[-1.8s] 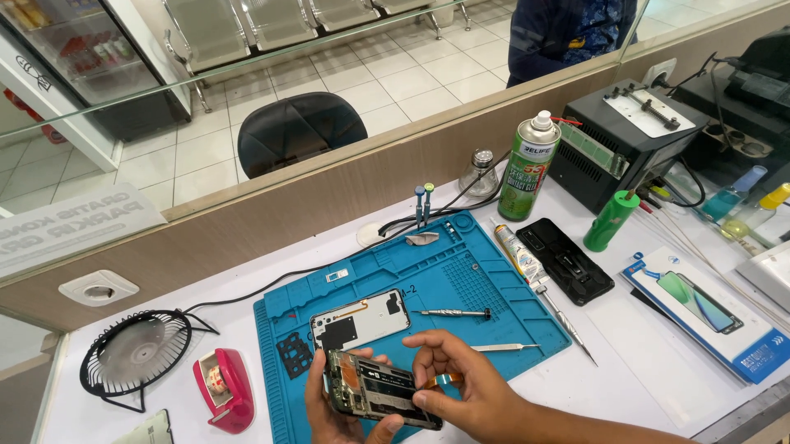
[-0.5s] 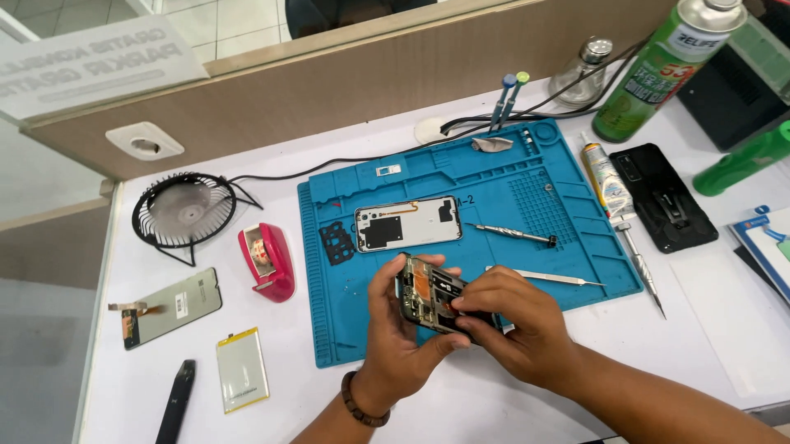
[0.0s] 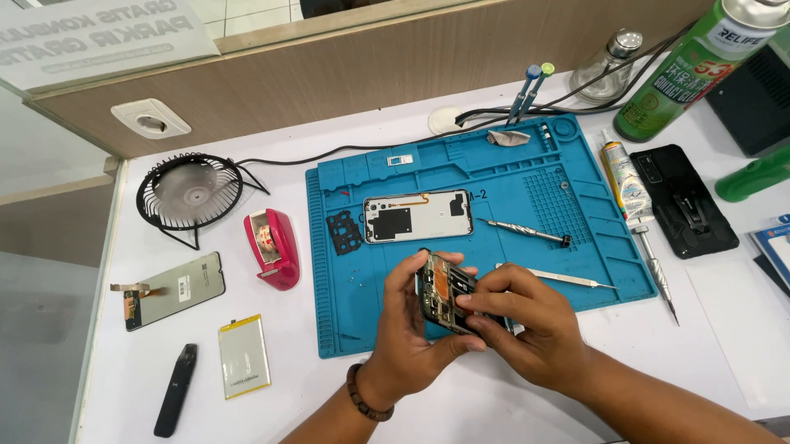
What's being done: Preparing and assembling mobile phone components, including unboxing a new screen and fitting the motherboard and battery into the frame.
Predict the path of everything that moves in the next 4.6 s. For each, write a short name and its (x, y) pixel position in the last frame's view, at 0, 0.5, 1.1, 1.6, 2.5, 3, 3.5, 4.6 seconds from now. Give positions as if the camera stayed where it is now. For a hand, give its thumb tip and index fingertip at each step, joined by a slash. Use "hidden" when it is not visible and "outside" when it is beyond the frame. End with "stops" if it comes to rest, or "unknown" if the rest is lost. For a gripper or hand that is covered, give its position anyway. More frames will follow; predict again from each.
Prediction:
opened phone frame with motherboard: (459, 300) (459, 300) (464, 303) (466, 308) (466, 315) (469, 309) (462, 311) (444, 305)
left hand: (477, 347)/(427, 259) (476, 350)/(430, 257) (473, 345)/(429, 252) (470, 341)/(428, 255) (472, 337)/(434, 257) (474, 344)/(429, 250) (462, 332)/(428, 251) (429, 292)/(413, 245)
right hand: (472, 319)/(463, 299) (474, 317)/(462, 298) (474, 319)/(461, 300) (476, 321)/(462, 303) (482, 323)/(463, 307) (487, 339)/(461, 310) (483, 334)/(453, 303) (472, 324)/(444, 269)

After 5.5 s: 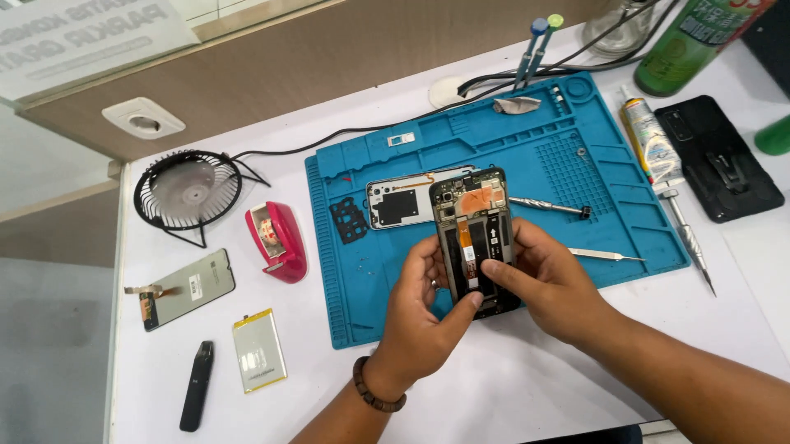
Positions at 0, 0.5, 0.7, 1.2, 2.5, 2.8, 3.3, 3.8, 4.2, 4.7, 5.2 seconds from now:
opened phone frame with motherboard: (476, 244) (475, 247) (473, 253) (463, 261) (430, 256) (426, 245) (421, 250) (421, 261) (416, 258) outside outside
silver phone battery with yellow edges: (259, 350) (259, 350) (259, 350) (259, 350) (259, 350) (259, 350) (259, 350) (259, 350) (259, 350) (247, 340) (233, 330)
left hand: (479, 292)/(457, 236) (471, 289)/(459, 240) (470, 282)/(458, 244) (458, 268)/(446, 252) (420, 260)/(417, 242) (403, 259)/(398, 263) (395, 253)/(400, 237) (397, 252)/(399, 258) (378, 257)/(382, 261) outside outside
right hand: (485, 266)/(478, 241) (483, 269)/(479, 253) (483, 274)/(484, 260) (481, 273)/(465, 248) (461, 281)/(475, 283) (463, 274)/(460, 270) (458, 283)/(453, 274) (458, 290)/(453, 280) (452, 288)/(458, 280) (281, 396)/(259, 347) (248, 368)/(255, 332)

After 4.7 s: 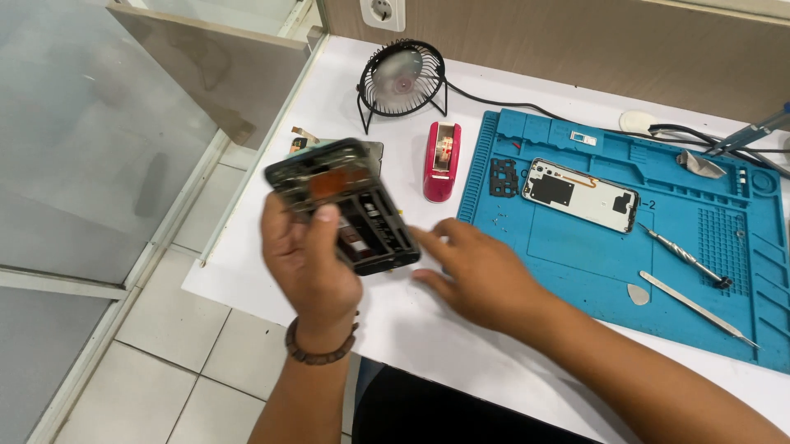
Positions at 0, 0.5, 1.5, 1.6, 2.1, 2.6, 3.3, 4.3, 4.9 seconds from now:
opened phone frame with motherboard: (346, 211) (327, 218) (611, 221) (607, 223) (590, 226) (589, 230) (605, 229) (614, 233) (645, 247)
silver phone battery with yellow edges: (378, 222) (378, 206) (651, 247) (643, 246) (631, 240) (634, 242) (635, 242) (633, 247) (658, 262)
left hand: (330, 209)/(321, 188) (308, 221)/(296, 196) (595, 212)/(589, 191) (592, 217)/(584, 196) (577, 222)/(567, 198) (571, 228)/(567, 202) (584, 231)/(579, 201) (604, 235)/(598, 207) (645, 257)/(609, 190)
right hand: (413, 273)/(406, 229) (376, 242)/(394, 218) (627, 275)/(678, 225) (618, 271)/(673, 223) (609, 261)/(661, 221) (610, 260)/(656, 218) (610, 262)/(654, 217) (637, 260)/(665, 210) (683, 284)/(685, 219)

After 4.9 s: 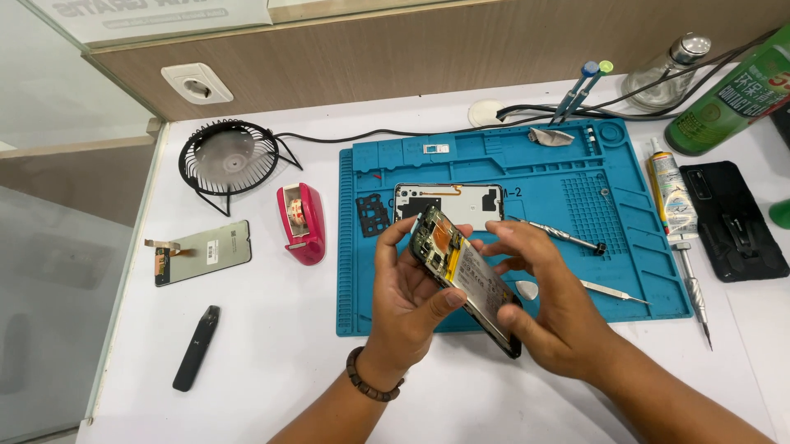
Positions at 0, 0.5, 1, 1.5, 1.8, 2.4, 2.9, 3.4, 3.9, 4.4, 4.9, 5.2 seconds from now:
opened phone frame with motherboard: (464, 279) (476, 279) (479, 277) (478, 275) (477, 275) (479, 279) (478, 287) (479, 289) (480, 302) (480, 306) (479, 284) (485, 287)
silver phone battery with yellow edges: (480, 290) (493, 298) (494, 293) (494, 294) (493, 295) (494, 299) (492, 303) (493, 305) (490, 315) (491, 318) (495, 304) (500, 306)
left hand: (458, 295)/(422, 226) (479, 300)/(437, 216) (479, 297)/(438, 216) (474, 295)/(435, 215) (470, 295)/(435, 216) (470, 298)/(437, 218) (464, 294)/(440, 215) (466, 294)/(442, 217) (458, 293)/(448, 216) (458, 289)/(449, 218) (458, 295)/(426, 222) (466, 300)/(424, 223)
right hand: (504, 309)/(496, 233) (472, 336)/(465, 259) (471, 333)/(465, 258) (473, 334)/(467, 264) (479, 337)/(466, 265) (485, 346)/(469, 268) (492, 353)/(466, 269) (494, 354)/(467, 270) (507, 343)/(468, 272) (506, 343)/(467, 273) (485, 351)/(467, 271) (499, 349)/(480, 275)

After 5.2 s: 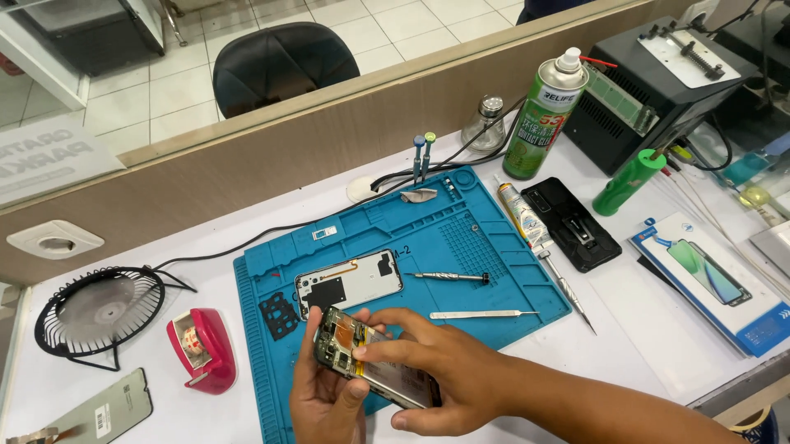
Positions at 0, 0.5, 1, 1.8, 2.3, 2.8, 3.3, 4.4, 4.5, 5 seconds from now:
opened phone frame with motherboard: (377, 360) (378, 360) (380, 362) (379, 363) (380, 365) (380, 366) (381, 366) (372, 353) (373, 353) (368, 343)
silver phone battery with yellow edges: (395, 374) (397, 373) (398, 375) (398, 371) (397, 375) (397, 376) (397, 375) (390, 360) (391, 360) (384, 341)
left hand: (363, 380)/(316, 313) (368, 376)/(321, 312) (374, 374)/(324, 313) (374, 394)/(322, 317) (377, 394)/(325, 315) (379, 396)/(327, 319) (380, 402)/(327, 318) (364, 375)/(322, 311) (365, 373)/(324, 310) (373, 378)/(323, 310)
right hand: (398, 420)/(360, 354) (397, 417)/(359, 354) (396, 419)/(365, 358) (395, 414)/(370, 341) (396, 417)/(361, 345) (399, 419)/(362, 346) (402, 418)/(364, 346) (394, 399)/(364, 352) (397, 393)/(366, 349) (397, 388)/(368, 348)

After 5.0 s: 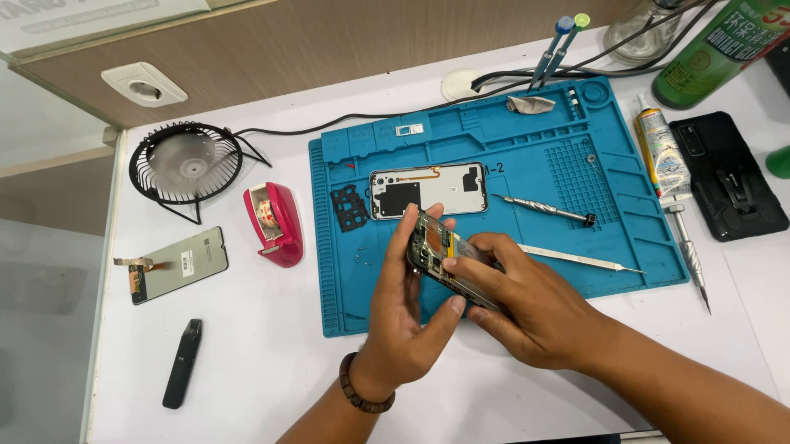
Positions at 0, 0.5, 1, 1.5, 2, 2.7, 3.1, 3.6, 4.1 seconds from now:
right hand: (471, 311)/(450, 264) (459, 310)/(443, 264) (458, 312)/(441, 269) (457, 311)/(438, 270) (456, 311)/(434, 272) (463, 315)/(443, 271) stops

